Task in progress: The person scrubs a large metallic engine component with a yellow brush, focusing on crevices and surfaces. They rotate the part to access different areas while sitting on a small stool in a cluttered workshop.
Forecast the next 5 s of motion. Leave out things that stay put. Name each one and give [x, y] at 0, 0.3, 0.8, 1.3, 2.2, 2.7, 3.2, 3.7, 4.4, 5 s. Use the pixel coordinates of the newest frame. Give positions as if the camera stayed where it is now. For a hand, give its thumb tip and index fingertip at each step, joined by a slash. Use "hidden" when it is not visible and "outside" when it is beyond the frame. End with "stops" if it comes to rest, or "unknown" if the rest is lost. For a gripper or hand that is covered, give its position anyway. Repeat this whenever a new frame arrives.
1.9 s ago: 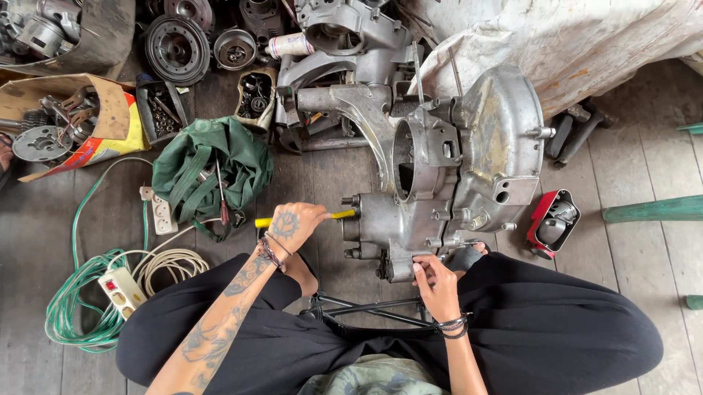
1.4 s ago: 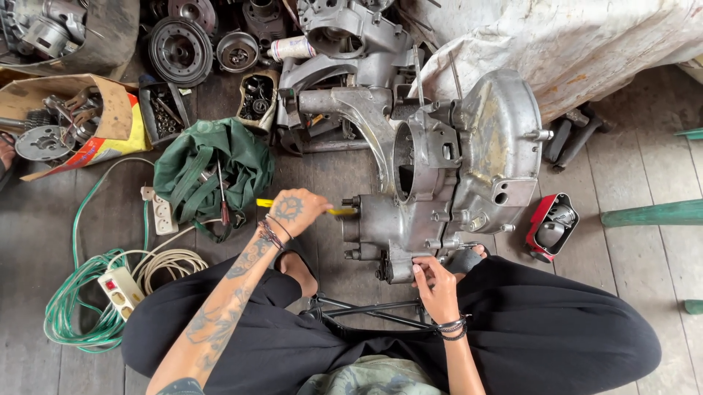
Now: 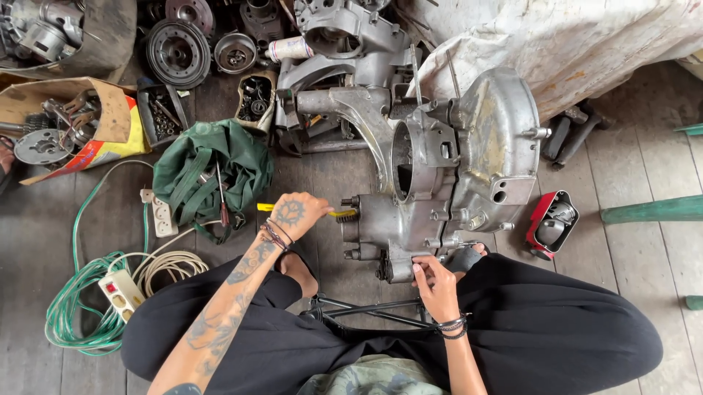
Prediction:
yellow wire brush: [316, 211] [299, 214] [332, 229] [330, 224] [350, 241] [370, 275] [367, 249] [367, 260] [363, 274] [367, 258]
left hand: [330, 210]/[316, 216] [318, 210]/[309, 215] [325, 227]/[319, 245] [323, 229]/[323, 234] [350, 231]/[360, 235] [330, 214]/[339, 196] [327, 214]/[346, 199] [329, 211]/[346, 200] [331, 213]/[349, 199] [337, 220]/[351, 205]
right hand: [418, 266]/[413, 263] [418, 266]/[413, 262] [419, 266]/[414, 260] [417, 269]/[415, 261] [366, 270]/[370, 248] [369, 276]/[362, 291] [369, 250]/[362, 265] [370, 262]/[361, 279] [365, 277]/[359, 294] [369, 261]/[361, 278]

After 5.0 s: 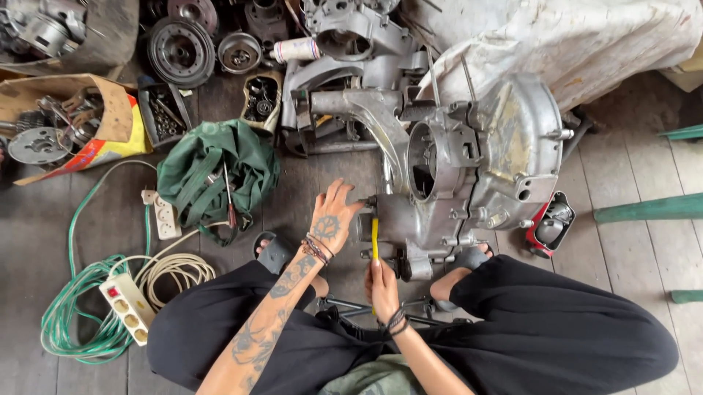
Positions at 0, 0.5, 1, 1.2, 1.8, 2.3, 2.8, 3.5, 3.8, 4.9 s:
yellow wire brush: [375, 258] [373, 275] [376, 276] [385, 241] [377, 210] [374, 206] [375, 206] [380, 212] [385, 213] [356, 221]
left hand: [346, 221]/[360, 205] [347, 220]/[359, 210] [349, 218]/[355, 211] [340, 216]/[352, 204] [340, 208]/[353, 201] [343, 208]/[353, 201] [343, 209]/[353, 203] [336, 209]/[350, 201] [338, 203]/[344, 203] [315, 192]/[324, 178]
right hand: [377, 261]/[369, 278] [372, 276]/[364, 291] [377, 272]/[376, 272] [392, 258]/[393, 249] [396, 208]/[394, 212] [391, 203]/[393, 209] [392, 204]/[392, 209] [400, 211]/[398, 211] [403, 213]/[400, 213] [352, 202]/[357, 209]

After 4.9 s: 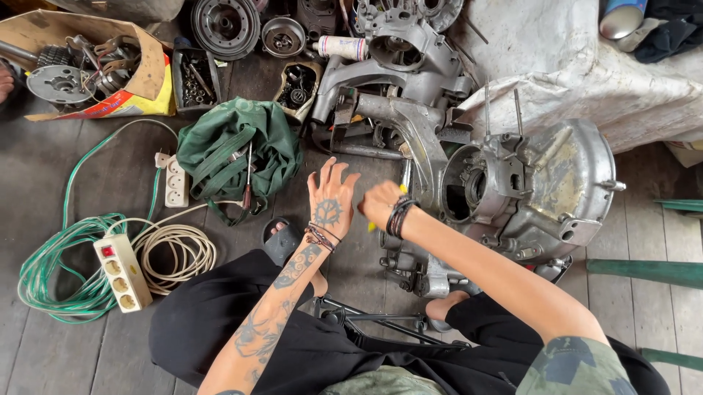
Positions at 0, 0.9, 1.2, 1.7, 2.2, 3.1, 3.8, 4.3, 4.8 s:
yellow wire brush: [372, 226] [421, 254] [418, 243] [414, 250] [434, 235] [418, 233] [403, 230] [403, 224] [417, 222]
left hand: [345, 190]/[357, 178] [387, 240]/[390, 222] [383, 246]/[390, 222] [385, 243]/[391, 221] [387, 246]/[387, 216] [384, 246]/[393, 207] stops
right hand: [372, 207]/[376, 215] [432, 256]/[425, 249] [431, 250]/[424, 241] [413, 265]/[416, 246] [440, 262]/[437, 248] [421, 230]/[421, 234] [396, 217]/[403, 229] [400, 216]/[407, 227] [416, 213]/[423, 223]

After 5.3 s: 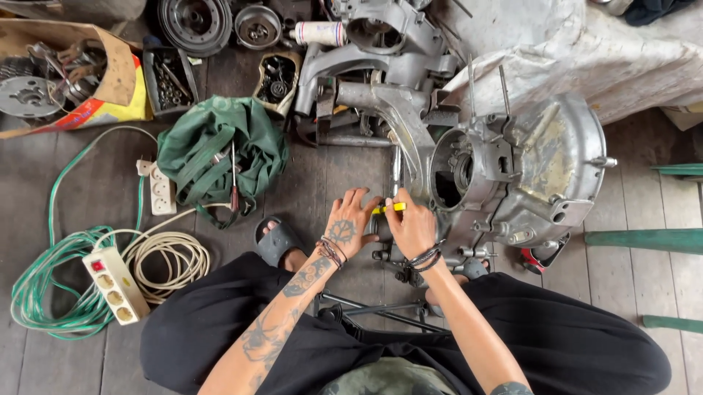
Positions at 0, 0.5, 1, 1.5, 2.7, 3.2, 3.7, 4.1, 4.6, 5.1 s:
yellow wire brush: [389, 207] [409, 208] [390, 208] [382, 203] [403, 212] [393, 212] [400, 211] [393, 207] [386, 200] [475, 242]
right hand: [388, 202]/[396, 208] [410, 200]/[419, 207] [388, 203]/[396, 207] [371, 199]/[386, 203] [403, 206]/[411, 211] [391, 208]/[398, 215] [399, 204]/[409, 213] [391, 203]/[401, 208] [378, 198]/[391, 205] [487, 236]/[489, 253]

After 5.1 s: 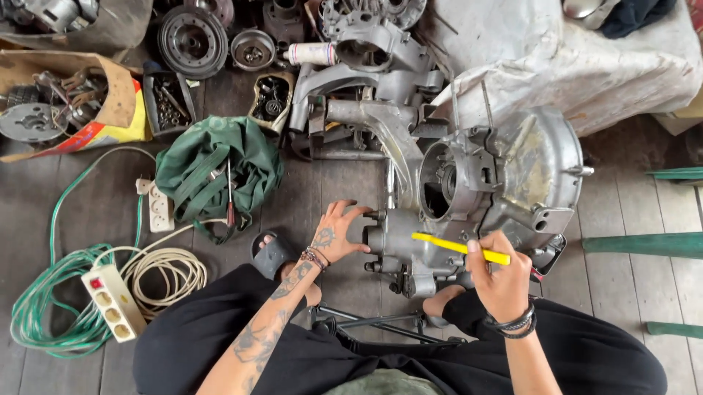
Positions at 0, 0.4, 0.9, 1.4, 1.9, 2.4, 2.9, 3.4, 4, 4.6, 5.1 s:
yellow wire brush: [461, 248] [405, 275] [387, 275] [385, 266] [385, 258] [380, 256] [371, 251] [405, 264] [412, 280] [398, 283] [404, 275]
left hand: [371, 252]/[369, 208] [366, 252]/[368, 207] [370, 245]/[370, 210] [370, 240]/[370, 209] [372, 239]/[369, 207] stops
right hand: [473, 242]/[475, 259] [409, 276]/[412, 275] [380, 273]/[385, 276] [377, 260]/[384, 265] [380, 249]/[391, 259] [381, 251]/[392, 260] [366, 242]/[378, 244] [408, 256]/[415, 266] [415, 278]/[420, 284] [398, 281]/[402, 290] [406, 271]/[412, 282]

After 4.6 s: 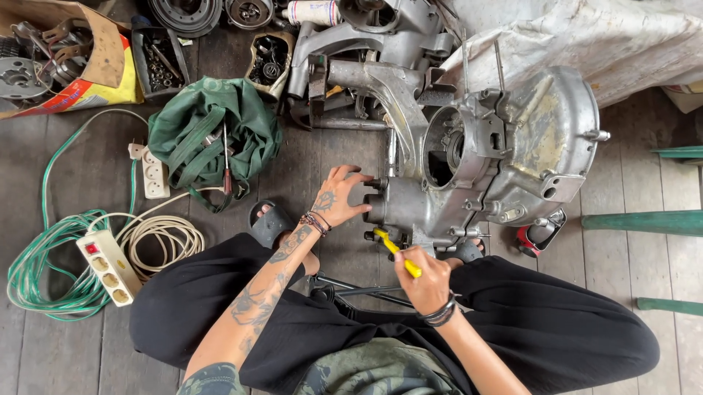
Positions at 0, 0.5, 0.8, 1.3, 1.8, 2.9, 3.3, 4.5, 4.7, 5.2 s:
yellow wire brush: [398, 253] [404, 245] [419, 240] [385, 202] [384, 195] [387, 203] [412, 180] [380, 237] [381, 215] [371, 231]
left hand: [371, 207]/[370, 179] [370, 205]/[369, 178] [370, 206]/[369, 178] [370, 207]/[370, 179] [364, 197]/[370, 181] [359, 191]/[369, 181] [362, 193]/[368, 181] [365, 181]/[359, 190] [366, 180]/[356, 191] [371, 183]/[361, 193]
right hand: [398, 251]/[401, 260] [406, 242]/[412, 252] [430, 233]/[431, 246] [381, 192]/[386, 186] [378, 187]/[385, 171] [383, 192]/[388, 186] [413, 178]/[420, 179] [385, 263]/[381, 240] [386, 242]/[382, 219] [376, 257]/[372, 236]

